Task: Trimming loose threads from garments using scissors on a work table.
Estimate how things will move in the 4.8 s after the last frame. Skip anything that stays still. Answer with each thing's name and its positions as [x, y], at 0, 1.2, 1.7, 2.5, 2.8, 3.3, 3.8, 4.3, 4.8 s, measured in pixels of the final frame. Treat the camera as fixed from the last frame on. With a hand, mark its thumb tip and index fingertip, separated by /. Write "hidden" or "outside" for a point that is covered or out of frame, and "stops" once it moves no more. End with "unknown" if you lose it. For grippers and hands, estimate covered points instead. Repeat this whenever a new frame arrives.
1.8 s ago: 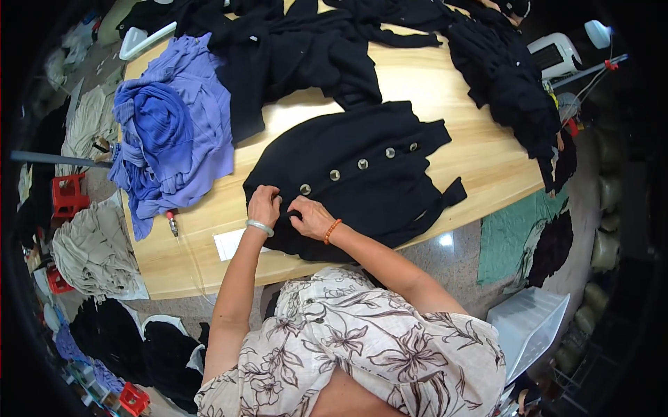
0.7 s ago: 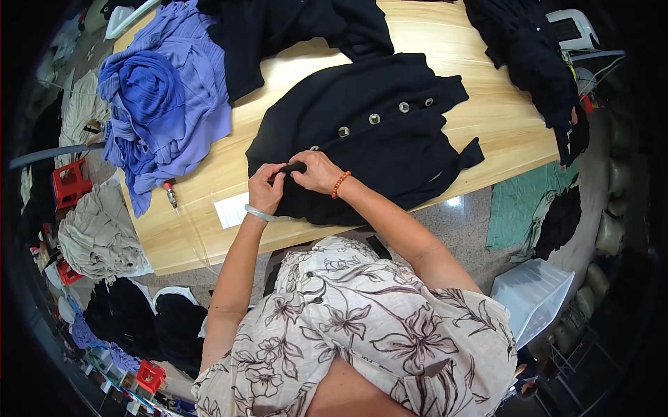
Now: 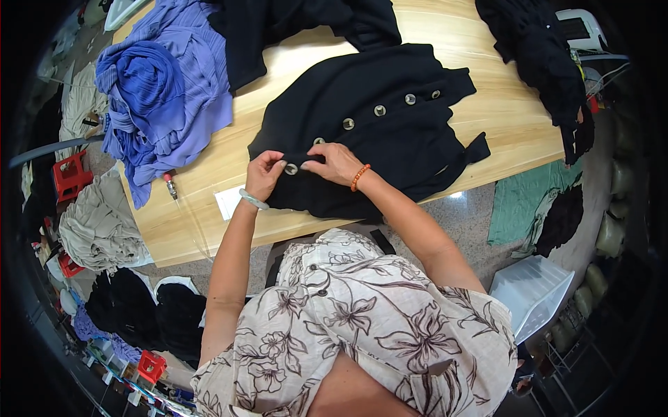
black buttoned cardigan: [365, 130] [375, 128] [369, 134] [367, 132] [365, 136] [365, 137] [361, 139] [344, 145] [346, 144]
left hand: [285, 161]/[285, 157] [307, 162]/[309, 148] [294, 161]/[300, 157] [329, 143]/[334, 137] [330, 150]/[328, 146] [329, 148]/[327, 148] [317, 161]/[323, 155] [305, 162]/[295, 157] [330, 143]/[332, 136]
right hand: [309, 166]/[312, 159] [315, 160]/[317, 152] [314, 167]/[311, 163] [335, 161]/[337, 156] [337, 163]/[338, 155] [334, 167]/[335, 146] [342, 167]/[333, 160] [345, 164]/[349, 164] [340, 162]/[343, 158]

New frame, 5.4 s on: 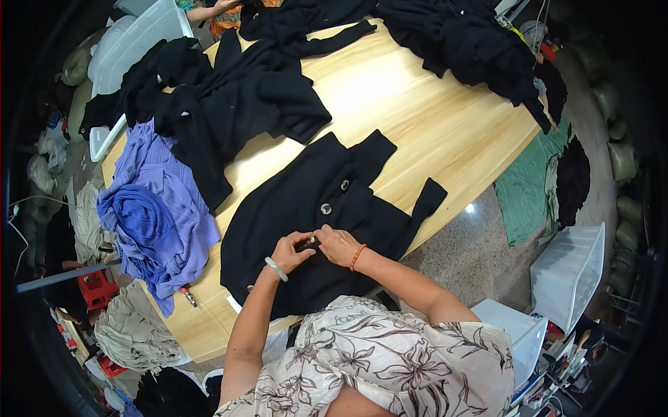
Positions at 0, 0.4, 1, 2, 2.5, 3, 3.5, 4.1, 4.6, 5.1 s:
black buttoned cardigan: [318, 221] [315, 227] [317, 237] [303, 232] [318, 233] [315, 228] [304, 225] [304, 237] [306, 242] [305, 256]
left hand: [311, 248]/[313, 236] [300, 251]/[305, 246] [309, 244]/[310, 236] [331, 238]/[333, 229] [323, 239]/[325, 235] [340, 202]/[340, 193] [346, 201]/[345, 203] [352, 219]/[354, 213] [337, 229]/[327, 226] [340, 257]/[317, 268]
right hand: [320, 245]/[317, 234] [319, 249]/[313, 246] [340, 242]/[342, 241] [340, 238]/[338, 228] [341, 240]/[338, 235] [353, 221]/[350, 214] [356, 213]/[350, 199] [370, 214]/[361, 213] [361, 210]/[363, 201] [350, 238]/[325, 206]

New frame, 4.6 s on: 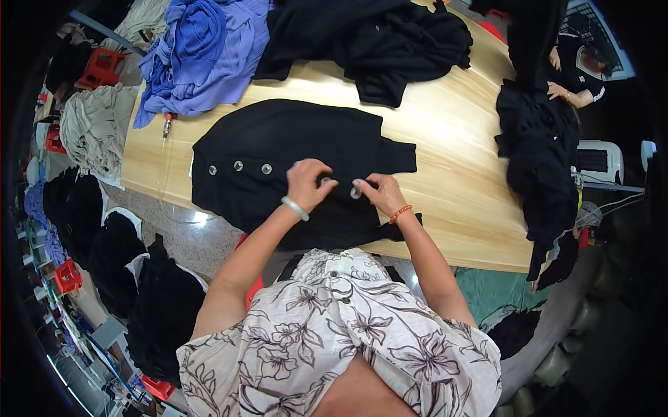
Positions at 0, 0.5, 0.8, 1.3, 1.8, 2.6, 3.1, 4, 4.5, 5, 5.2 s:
black buttoned cardigan: [297, 167] [285, 176] [300, 186] [319, 167] hidden hidden hidden hidden hidden hidden hidden
red air blow gun: [168, 121] [168, 121] [168, 121] [168, 121] [168, 121] [168, 121] [175, 127] [173, 144] [138, 175] [310, 151] [430, 175]
black buttoned cardigan: [360, 44] [360, 44] [360, 44] [360, 44] [360, 44] [360, 99] [364, 105] stops
left hand: [329, 180]/[325, 170] [310, 201]/[282, 196] [331, 199]/[331, 196] [329, 162]/[335, 165] unknown
right hand: [360, 185]/[366, 181] [330, 197]/[336, 157] [339, 227]/[335, 212] [364, 182]/[359, 169] [405, 106]/[411, 91] [409, 128]/[413, 114] [410, 140]/[423, 126] [295, 198]/[293, 191] [327, 201]/[325, 193] [277, 181]/[277, 167] [396, 169]/[390, 167]

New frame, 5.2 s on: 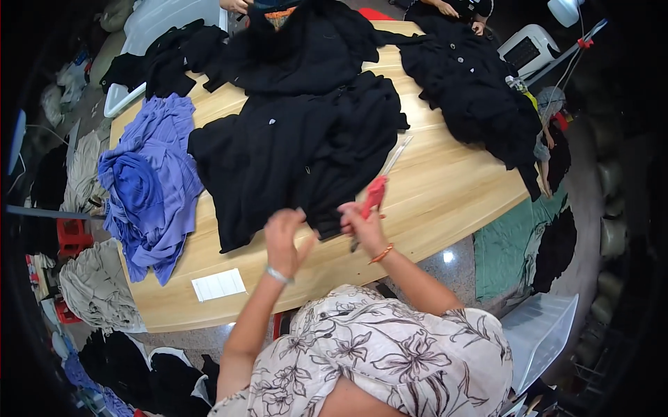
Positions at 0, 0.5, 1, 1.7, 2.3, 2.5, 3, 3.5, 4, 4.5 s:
red air blow gun: [374, 196] [431, 180] [313, 132] [416, 184] [436, 173] [463, 205] [392, 190] [399, 203] [387, 220] [391, 217]
black buttoned cardigan: [297, 167] [311, 169] [299, 172] [326, 178] [332, 206] [336, 207] [305, 201] [315, 194] [323, 205] [323, 225]
left hand: [314, 235]/[299, 211] [310, 236]/[318, 227] [266, 233]/[256, 224] [323, 246]/[319, 243] [332, 273]/[328, 251] [312, 267]/[300, 245] [256, 257]/[247, 243] [272, 247]/[275, 229] [285, 264]/[287, 256] [283, 298]/[284, 292]
right hand: [347, 207]/[342, 208] [412, 190]/[410, 186] [300, 161]/[313, 144] [395, 200]/[396, 185] [417, 188]/[422, 191] [443, 211]/[448, 215] [396, 204]/[394, 199] [397, 216]/[400, 211] [376, 237]/[385, 218] [392, 232]/[390, 225]

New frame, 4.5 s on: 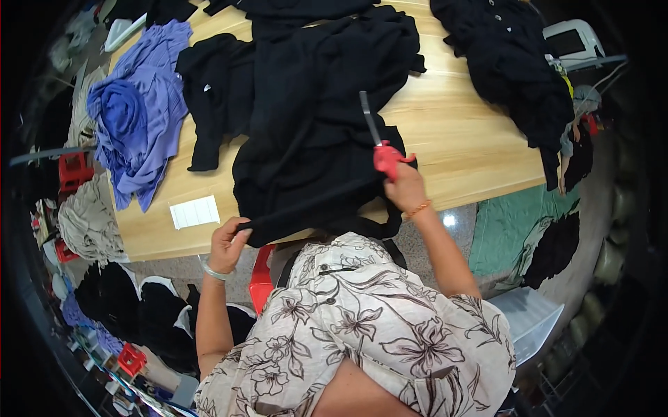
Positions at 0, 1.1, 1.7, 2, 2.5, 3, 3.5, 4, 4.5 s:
red air blow gun: [388, 161] [444, 190] [387, 193] [350, 206] [437, 190] [423, 151] [271, 55] [432, 18] [445, 192]
black buttoned cardigan: [313, 156] [323, 146] [323, 146] [323, 146] [323, 146] [325, 152] [316, 150] [326, 145] [335, 154]
left hand: [249, 230]/[252, 224] [394, 175]/[404, 153] [398, 176]/[407, 155] [401, 176]/[408, 155] [399, 174]/[407, 153] [288, 138]/[258, 125] [323, 176]/[329, 159] [266, 175]/[267, 161] [286, 211]/[285, 201]
right hand: [387, 179]/[387, 169] [441, 197]/[446, 191] [393, 204]/[395, 192] [360, 214]/[360, 201] [437, 201]/[442, 192] [416, 157]/[424, 153] [264, 93]/[290, 68] [398, 49]/[409, 52] [451, 202]/[455, 190]

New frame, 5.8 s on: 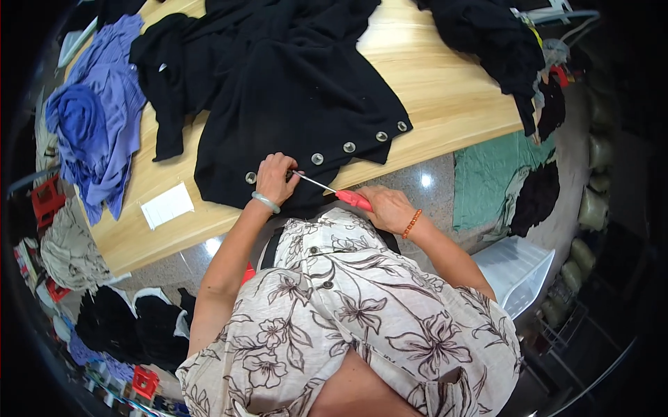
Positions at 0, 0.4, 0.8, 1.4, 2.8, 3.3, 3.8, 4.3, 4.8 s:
red air blow gun: [353, 199] [374, 199] [388, 199] [409, 207] [335, 41] [378, 98] [339, 13] [469, 68] [371, 48]
black buttoned cardigan: [297, 120] [294, 114] [297, 111] [299, 104] [281, 133] [296, 136] [300, 141] [307, 131] [300, 138]
black knit garment: hidden hidden hidden hidden [246, 52] [246, 52] [267, 44] [292, 20] [277, 28]
left hand: [300, 174]/[295, 165] [317, 165]/[314, 157] [344, 157]/[345, 149] [373, 151]/[373, 146] [243, 197]/[239, 180] [242, 132]/[233, 111] [291, 95]/[279, 44] [234, 16]/[228, 10] [208, 83]/[200, 39]
right hand: [363, 206]/[363, 195] [386, 210]/[388, 203] [396, 212]/[399, 207] [414, 221]/[417, 214] [318, 57]/[330, 29] [372, 100]/[377, 86] [317, 30]/[345, 32] [448, 66]/[452, 67] [357, 66]/[373, 59]

